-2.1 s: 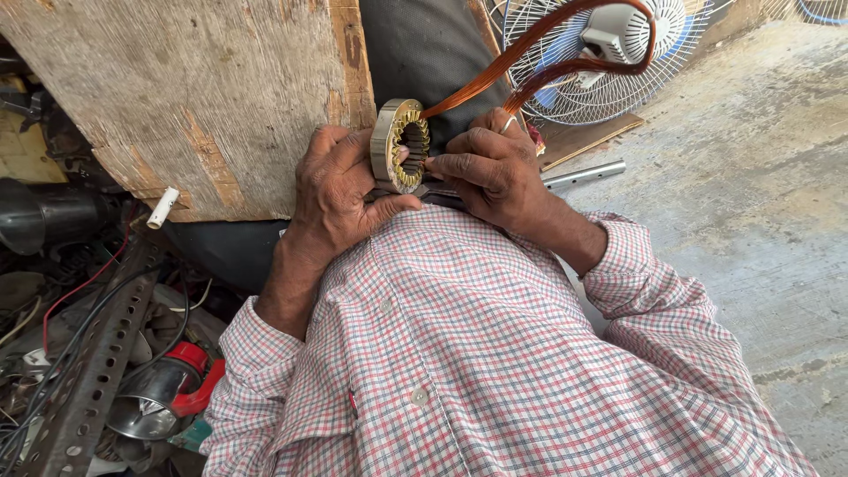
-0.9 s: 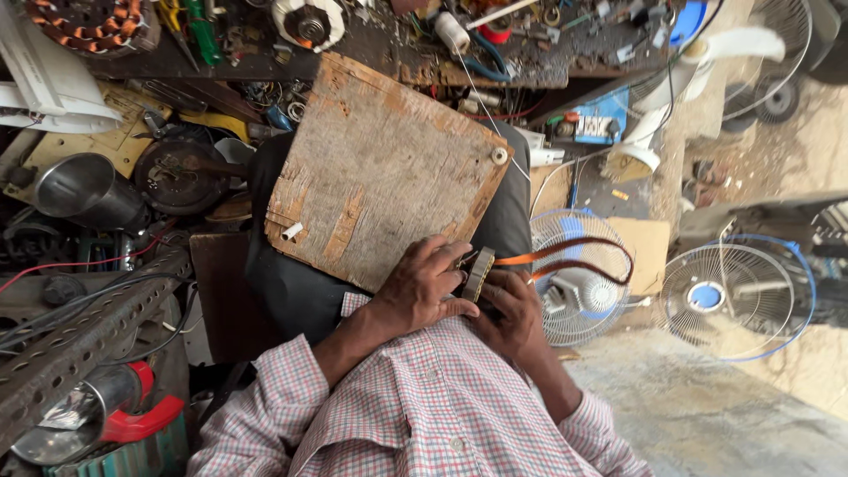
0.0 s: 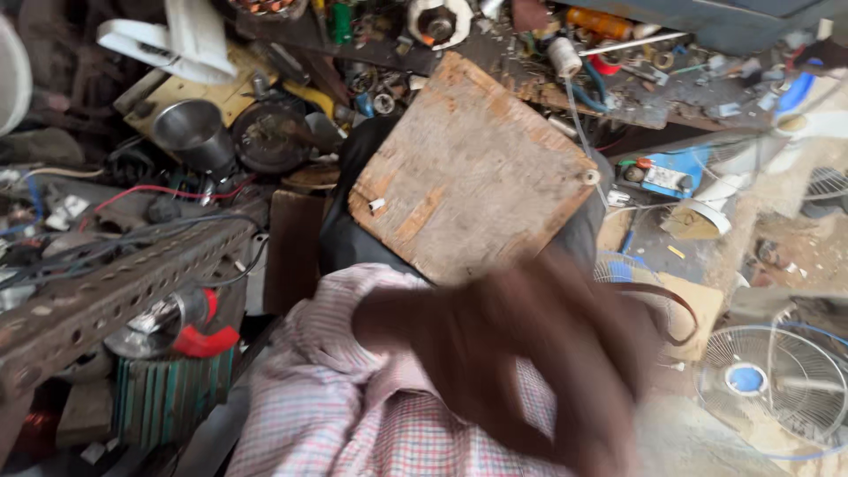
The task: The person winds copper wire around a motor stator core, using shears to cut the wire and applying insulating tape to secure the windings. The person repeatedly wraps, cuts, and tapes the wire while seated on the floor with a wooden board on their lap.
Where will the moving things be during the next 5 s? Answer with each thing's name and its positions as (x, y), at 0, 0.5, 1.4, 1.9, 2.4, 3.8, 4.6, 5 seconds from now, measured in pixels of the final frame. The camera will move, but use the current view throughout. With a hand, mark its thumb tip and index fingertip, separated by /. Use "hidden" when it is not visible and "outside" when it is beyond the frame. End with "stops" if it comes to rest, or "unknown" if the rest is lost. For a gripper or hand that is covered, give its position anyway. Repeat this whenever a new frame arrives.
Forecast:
grey-handled scissors: hidden (498, 300) (498, 300) (498, 300) (498, 300) (567, 384) (593, 309) (557, 325)
small tan insulation paper strip: hidden hidden outside (490, 188) (480, 253) hidden hidden (558, 252)
left hand: (590, 380)/(617, 365) outside outside (490, 186)/(492, 175) (481, 256)/(485, 248) (535, 304)/(540, 296) (530, 285)/(535, 276) (551, 248)/(552, 232)
right hand: (516, 312)/(530, 298) (517, 315)/(533, 300) (515, 314)/(534, 297) (514, 320)/(531, 303) (506, 320)/(521, 299) (571, 405)/(550, 368) (580, 341)/(585, 292) (541, 375)/(555, 307)

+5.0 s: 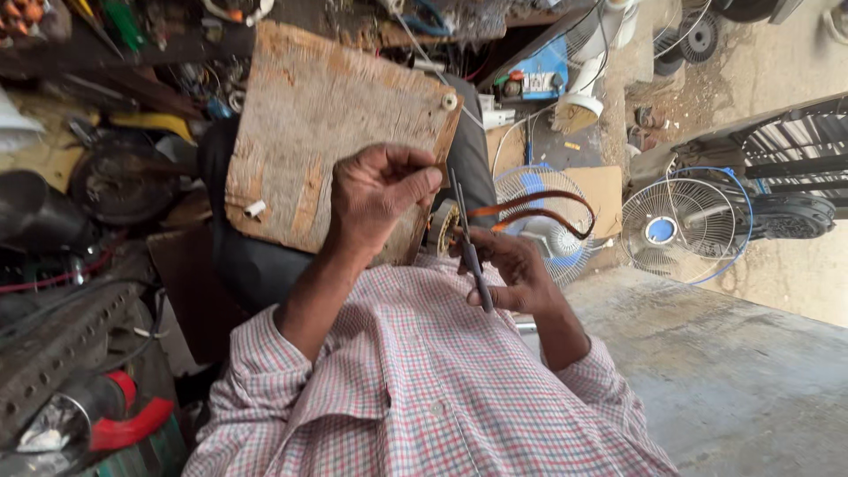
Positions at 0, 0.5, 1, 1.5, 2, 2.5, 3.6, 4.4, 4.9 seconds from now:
grey-handled scissors: (469, 249) (453, 254) (453, 247) (435, 240) (491, 169) outside hidden hidden hidden
small tan insulation paper strip: (439, 179) (438, 195) (437, 196) (424, 194) (345, 161) hidden (449, 227) (452, 256) (449, 255)
left hand: (431, 177)/(426, 162) (434, 188)/(410, 155) (433, 194)/(409, 163) (420, 197)/(423, 177) (342, 163)/(345, 153) (295, 186)/(286, 176) (447, 247)/(453, 228) (449, 267)/(445, 246) (446, 266)/(444, 249)
right hand: (472, 301)/(461, 233) (449, 302)/(443, 233) (451, 292)/(446, 231) (440, 285)/(428, 228) (488, 194)/(486, 143) outside (463, 237)/(456, 209) (462, 266)/(463, 246) (454, 269)/(457, 252)

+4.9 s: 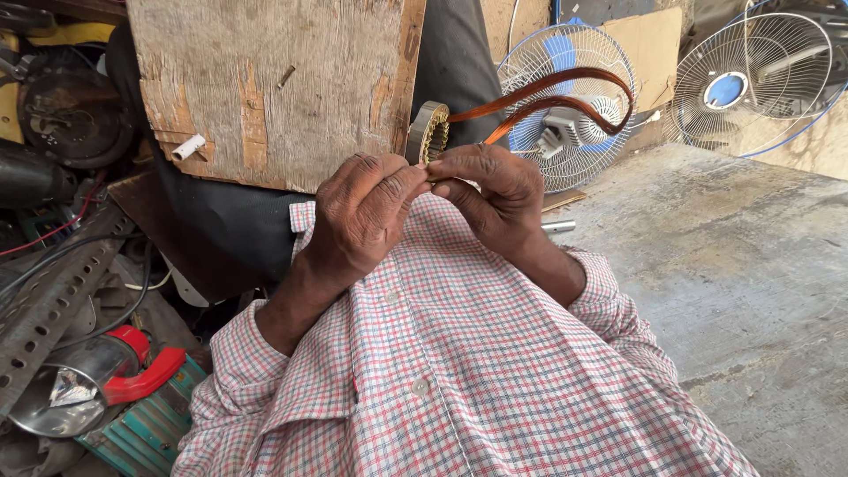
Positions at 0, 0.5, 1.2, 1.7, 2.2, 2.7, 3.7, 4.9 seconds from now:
metal motor stator core: (428, 134) (428, 134) (437, 137) (445, 125) (448, 125) (452, 123) (463, 114) (463, 118)
copper wire coil: (563, 90) (563, 90) (563, 90) (563, 90) (558, 70) (564, 67) (583, 53) (586, 59)
small tan insulation paper strip: (428, 174) (446, 186) (451, 154) (450, 148) (454, 151) hidden hidden hidden
left hand: (428, 188)/(420, 168) (442, 198)/(435, 177) (419, 182)/(432, 120) (420, 150)/(441, 124) (424, 148)/(442, 120) (432, 146)/(449, 117) (442, 157)/(460, 106) (450, 157)/(466, 102)
right hand: (438, 191)/(438, 169) (448, 191)/(453, 177) (461, 161)/(465, 149) (459, 152)/(466, 143) (461, 156)/(466, 140) (455, 163)/(459, 136) (467, 155)/(466, 129) (468, 158)/(458, 134)

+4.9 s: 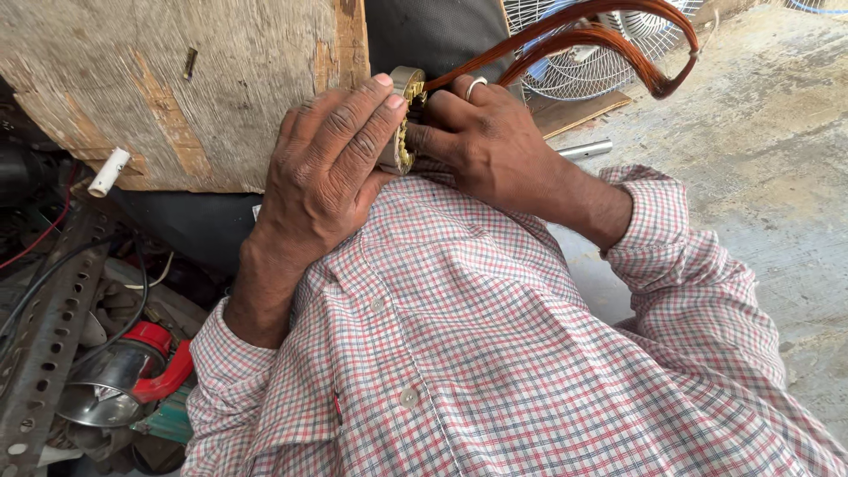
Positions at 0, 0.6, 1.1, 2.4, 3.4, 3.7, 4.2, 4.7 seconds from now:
metal motor stator core: (404, 119) (389, 140) (409, 120) (451, 206) (431, 195) (424, 194) (398, 172) (401, 170)
copper wire coil: (586, 25) (555, 58) (535, 32) (552, 171) (490, 143) (518, 135) (468, 106) (470, 108)
left hand: (399, 168)/(398, 106) (388, 197)/(390, 103) (383, 120)/(368, 93) (407, 197)/(394, 201) (403, 188)/(397, 174) (82, 121)/(64, 108) outside outside
right hand: (429, 157)/(408, 128) (421, 121)/(422, 76) (415, 95)/(401, 56) (432, 192)/(432, 157) (418, 212)/(405, 145) (422, 192)/(403, 138) (395, 182)/(373, 114) (396, 187)/(374, 113)

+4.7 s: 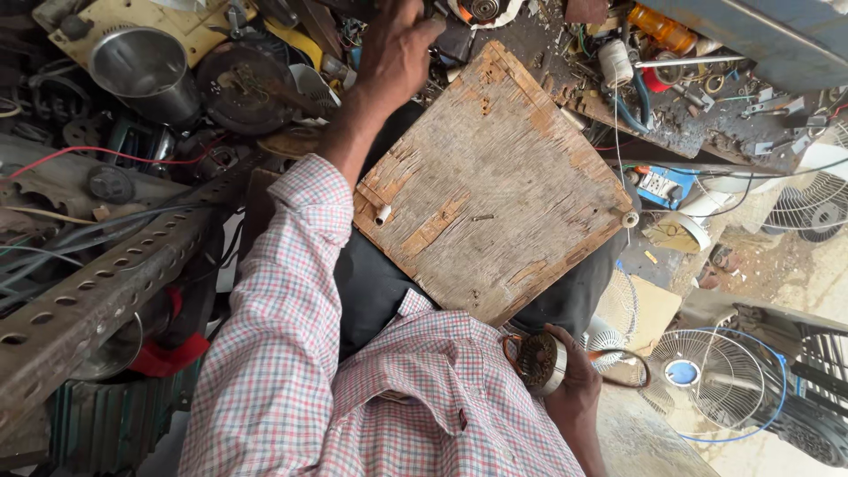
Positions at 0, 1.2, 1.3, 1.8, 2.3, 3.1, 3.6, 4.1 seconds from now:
metal motor stator core: (542, 363) (543, 363) (541, 364) (546, 366) (555, 376) (544, 360) (557, 355) (554, 362)
copper wire coil: (617, 366) (618, 356) (618, 358) (630, 360) (642, 371) (627, 366) (636, 352) (633, 371)
left hand: (422, 31)/(441, 21) (411, 24)/(420, 10) (418, 24)/(425, 1) (531, 76)/(538, 69) (564, 188)/(571, 170) outside unknown
right hand: (526, 368)/(551, 327) (530, 365)/(553, 327) (530, 363)/(553, 329) (530, 369)/(557, 332) (546, 374)/(565, 342) (545, 355)/(557, 329) (553, 348)/(566, 324) (543, 359)/(564, 330)

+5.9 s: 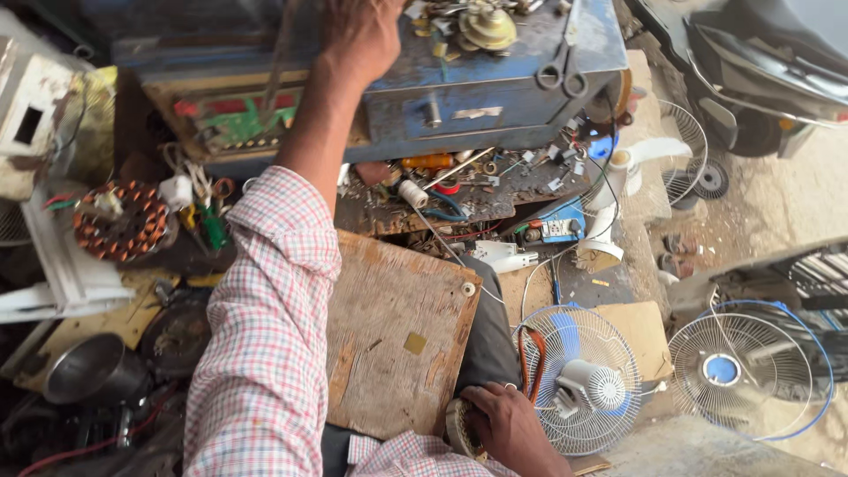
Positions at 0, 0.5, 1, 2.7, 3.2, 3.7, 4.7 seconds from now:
copper wire coil: (531, 363) (529, 359) (533, 363) (539, 370) (530, 356) (527, 382) (527, 382)
grey-handled scissors: (564, 57) (564, 57) (564, 57) (564, 57) (564, 57) (563, 51) (456, 386)
larger tan insulation paper piece: hidden hidden hidden (414, 77) hidden hidden (431, 315)
right hand: (469, 417)/(464, 396) (471, 415)/(466, 392) (469, 418)/(465, 394) (478, 418)/(470, 393) (476, 410)/(467, 378) (561, 67)/(567, 63) (466, 442)/(437, 366)

